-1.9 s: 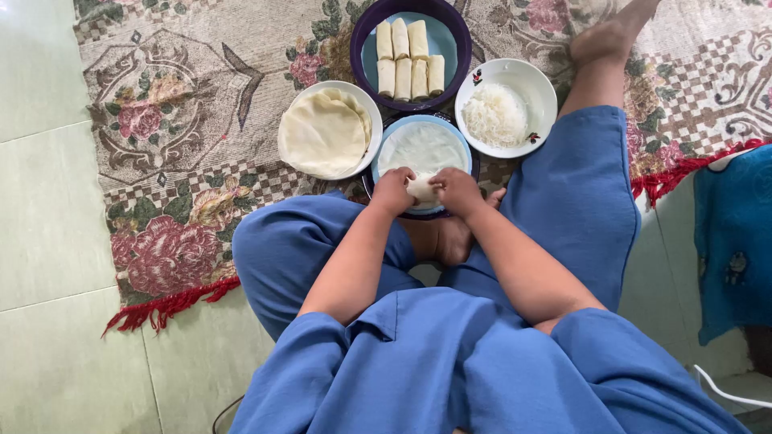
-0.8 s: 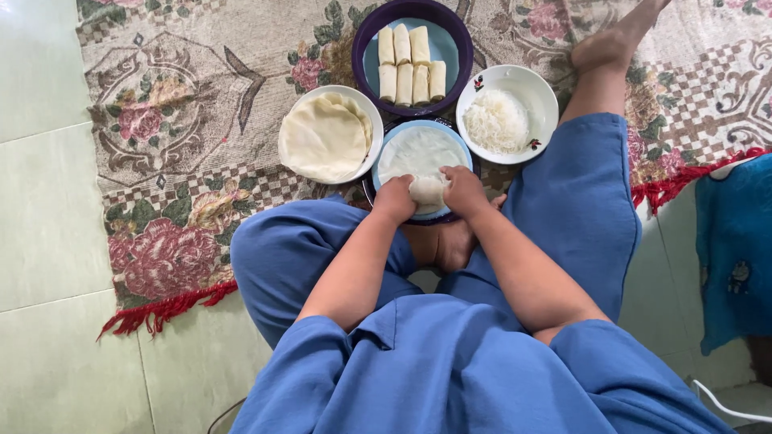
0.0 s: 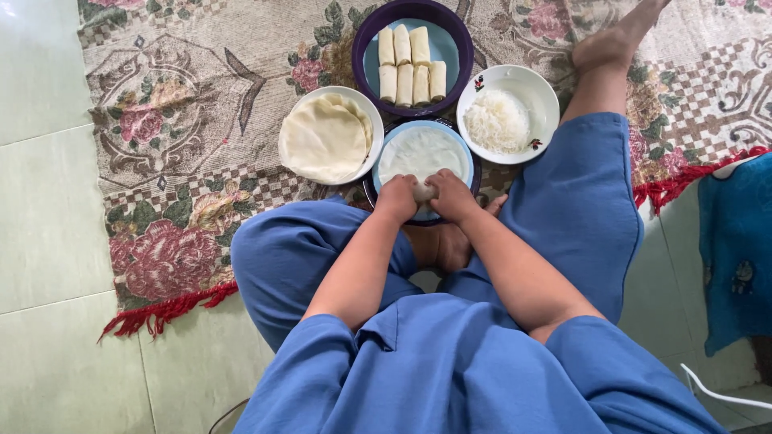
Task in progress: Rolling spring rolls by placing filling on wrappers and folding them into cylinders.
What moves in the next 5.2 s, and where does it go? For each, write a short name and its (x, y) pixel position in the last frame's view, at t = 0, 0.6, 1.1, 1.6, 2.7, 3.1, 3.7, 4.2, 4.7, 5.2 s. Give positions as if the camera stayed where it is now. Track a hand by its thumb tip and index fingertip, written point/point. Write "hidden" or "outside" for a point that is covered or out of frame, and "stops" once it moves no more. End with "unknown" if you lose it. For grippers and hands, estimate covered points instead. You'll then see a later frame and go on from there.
spring roll wrapper with white filling: (423, 169) (427, 170) (427, 169) (422, 171) (432, 173) (432, 170) (427, 167) (428, 151) (430, 169) (434, 170)
left hand: (416, 196)/(414, 185) (420, 197)/(424, 180) (392, 186)/(372, 178) (394, 188)/(383, 190) (421, 187)/(426, 180) (426, 194)/(425, 179) (432, 192)/(414, 164) (412, 155)/(411, 146) (420, 181)/(421, 170) (422, 186)/(423, 173)
right hand: (430, 200)/(424, 180) (446, 189)/(432, 180) (462, 177)/(472, 169) (432, 184)/(430, 168) (442, 186)/(437, 178) (444, 179)/(436, 171) (430, 188)/(431, 176) (414, 176)/(416, 166) (435, 172)/(437, 164) (449, 173)/(452, 172)

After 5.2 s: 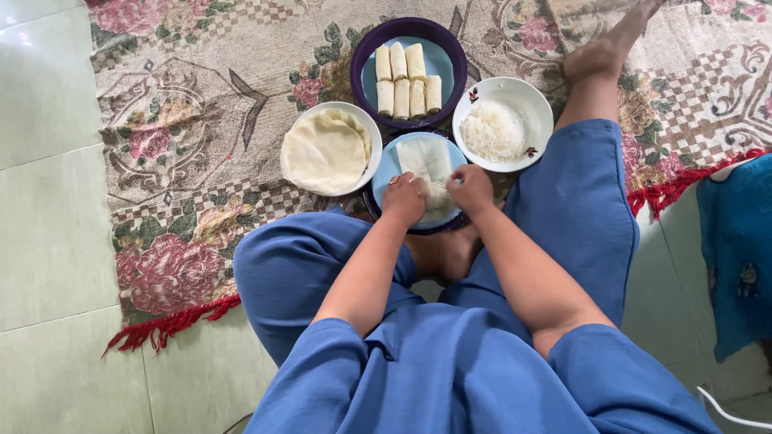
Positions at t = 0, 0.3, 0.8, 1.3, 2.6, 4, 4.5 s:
left hand: (422, 195)/(422, 183) (427, 193)/(413, 177) (423, 193)/(422, 182) (430, 189)/(416, 170) (422, 200)/(420, 186) (411, 207)/(420, 196) (411, 210)/(427, 192)
right hand: (448, 182)/(451, 181) (427, 192)/(432, 192) (436, 187)/(429, 184) (424, 171)/(423, 161) (431, 196)/(432, 191) (446, 221)/(421, 199) (442, 205)/(436, 205)

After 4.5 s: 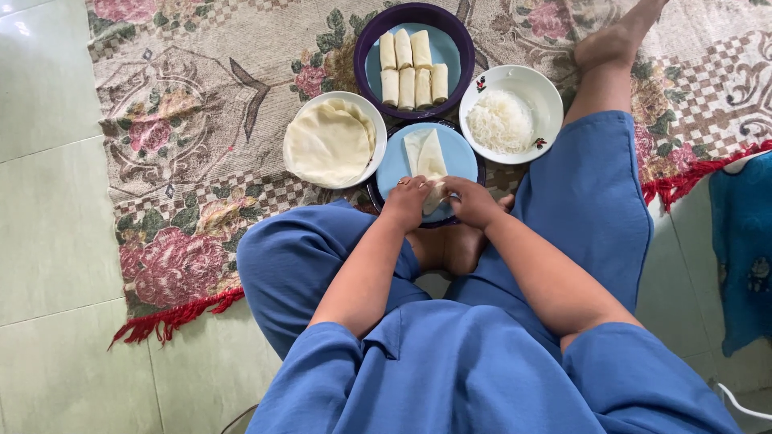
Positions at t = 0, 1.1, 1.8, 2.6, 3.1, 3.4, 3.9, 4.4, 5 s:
left hand: (415, 203)/(432, 184) (426, 175)/(420, 172) (422, 171)/(411, 170) (419, 169)/(421, 169) (420, 182)/(422, 166) (417, 187)/(422, 175) (416, 200)/(421, 192) (421, 194)/(426, 182) (420, 178)/(422, 170)
right hand: (448, 198)/(441, 197) (440, 167)/(440, 169) (438, 166)/(442, 169) (440, 162)/(435, 162) (445, 185)/(433, 160) (444, 188)/(433, 168) (441, 202)/(431, 185) (440, 190)/(439, 180) (433, 179)/(435, 174)

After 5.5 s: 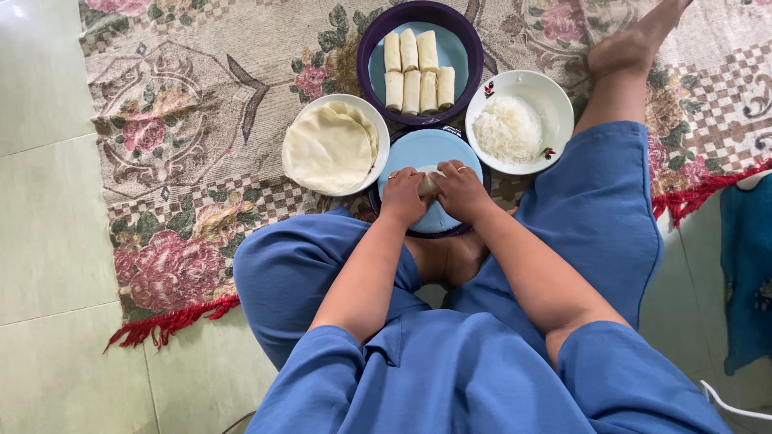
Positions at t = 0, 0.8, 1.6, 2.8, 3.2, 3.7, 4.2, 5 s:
spring roll wrapper with white filling: (428, 184) (421, 180) (432, 189) (434, 186) (438, 185) (449, 187) (454, 193) (441, 186)
left hand: (429, 195)/(424, 178) (426, 183)/(416, 183) (438, 176)/(430, 177) (440, 182)/(432, 183) (446, 181)/(439, 184) (447, 190)/(441, 177) (461, 205)/(458, 194) (443, 199)/(426, 153)
right hand: (437, 193)/(433, 176) (427, 193)/(427, 170) (426, 199)/(434, 186) (433, 197)/(439, 181) (436, 196)/(439, 179) (455, 197)/(453, 168) (451, 185)/(457, 159) (437, 208)/(440, 182)

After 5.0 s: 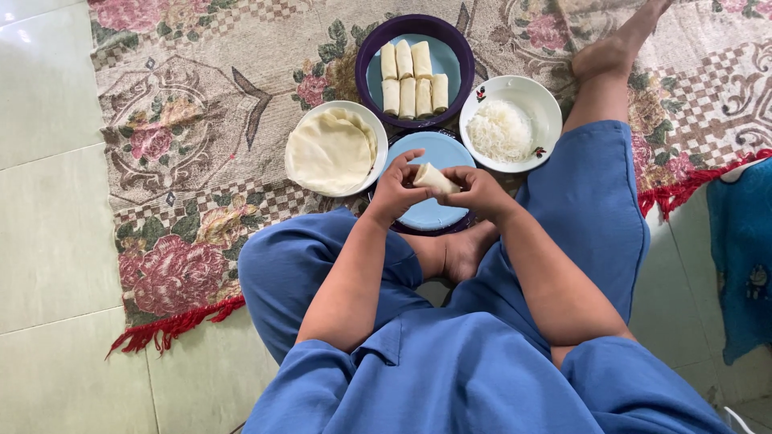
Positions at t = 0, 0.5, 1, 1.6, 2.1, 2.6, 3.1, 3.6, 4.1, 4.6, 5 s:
spring roll wrapper with white filling: (435, 182) (415, 175) (422, 180) (441, 176) (435, 183) (442, 176) (420, 177) (431, 182) stops
left hand: (438, 194)/(421, 151) (432, 165)/(426, 171) (428, 164)/(426, 161) (440, 175)/(434, 175) (429, 175)/(428, 173) (428, 186)/(405, 164) (438, 173)/(424, 169) (436, 176)/(428, 169) (432, 169)/(424, 175) (436, 172)/(427, 168) (439, 174)/(427, 170)
right hand: (432, 202)/(435, 178) (417, 193)/(430, 177) (427, 181)/(427, 173) (429, 178)/(441, 175) (427, 194)/(443, 164) (433, 186)/(446, 167) (428, 201)/(426, 173) (429, 194)/(430, 182) (433, 188)/(434, 171) (438, 183)/(439, 175) (429, 196)/(432, 170)

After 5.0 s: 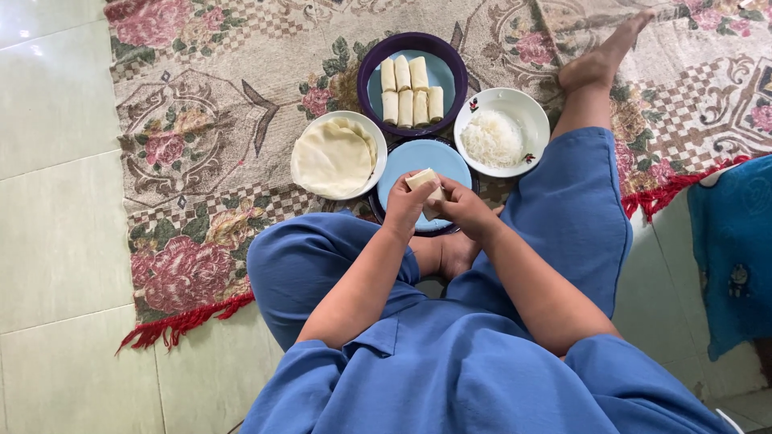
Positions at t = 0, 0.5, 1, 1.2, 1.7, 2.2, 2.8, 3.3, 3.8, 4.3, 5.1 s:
spring roll wrapper with white filling: (426, 187) (433, 181) (435, 185) (421, 181) (424, 187) (440, 186) (425, 175) (428, 120) (441, 75) (433, 61) (431, 67)
left hand: (435, 180)/(423, 176) (433, 179)/(430, 180) (405, 175)/(404, 178) (436, 181)/(432, 178) (421, 183)/(426, 178) (438, 187)/(437, 178) (433, 167)/(421, 171) (428, 123)/(422, 123) (434, 89)/(428, 86) (430, 84)/(425, 79) (417, 150)/(419, 143)
right hand: (426, 199)/(428, 175) (436, 184)/(438, 173) (434, 189)/(442, 173) (426, 201)/(431, 184) (430, 193)/(435, 178) (434, 195)/(439, 194) (427, 187)/(433, 174) (426, 127)/(434, 120) (438, 88)/(446, 80) (440, 78)/(445, 71) (420, 141)/(418, 138)

